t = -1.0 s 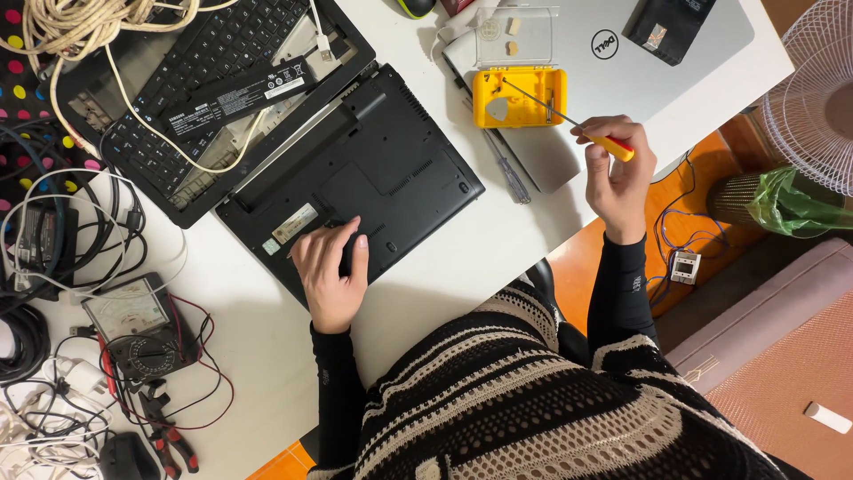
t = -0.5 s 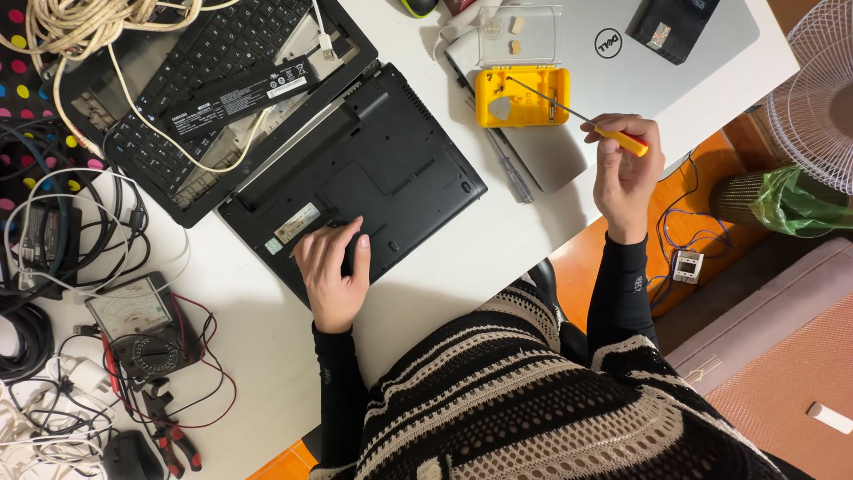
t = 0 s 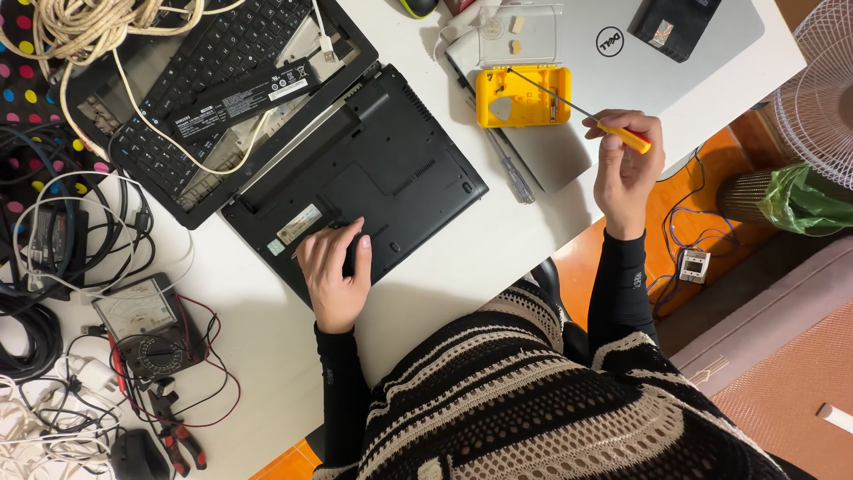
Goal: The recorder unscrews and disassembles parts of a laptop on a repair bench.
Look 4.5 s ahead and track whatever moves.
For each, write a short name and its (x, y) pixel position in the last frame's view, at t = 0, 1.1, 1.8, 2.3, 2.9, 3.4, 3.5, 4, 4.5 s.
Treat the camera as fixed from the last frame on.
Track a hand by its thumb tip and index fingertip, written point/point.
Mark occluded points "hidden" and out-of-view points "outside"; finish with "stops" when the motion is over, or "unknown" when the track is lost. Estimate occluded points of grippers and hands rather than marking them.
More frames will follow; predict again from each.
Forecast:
yellow-handled screwdriver: (594, 120) (586, 119) (609, 140) (616, 148) (603, 148) (521, 167) (515, 164) (508, 162) (523, 179)
left hand: (367, 238)/(359, 222) (365, 240)/(358, 223) (496, 124)/(485, 103) (503, 86)/(498, 80) (469, 106)/(459, 67) (487, 137)/(459, 89) (480, 131)/(459, 91) (476, 131)/(465, 94) (471, 127)/(454, 90)
right hand: (608, 130)/(610, 123) (599, 135)/(602, 126) (635, 159)/(634, 147) (645, 173)/(637, 157) (625, 170)/(628, 158) (519, 192)/(529, 191) (508, 190)/(519, 187) (502, 187)/(508, 183) (526, 211)/(533, 202)

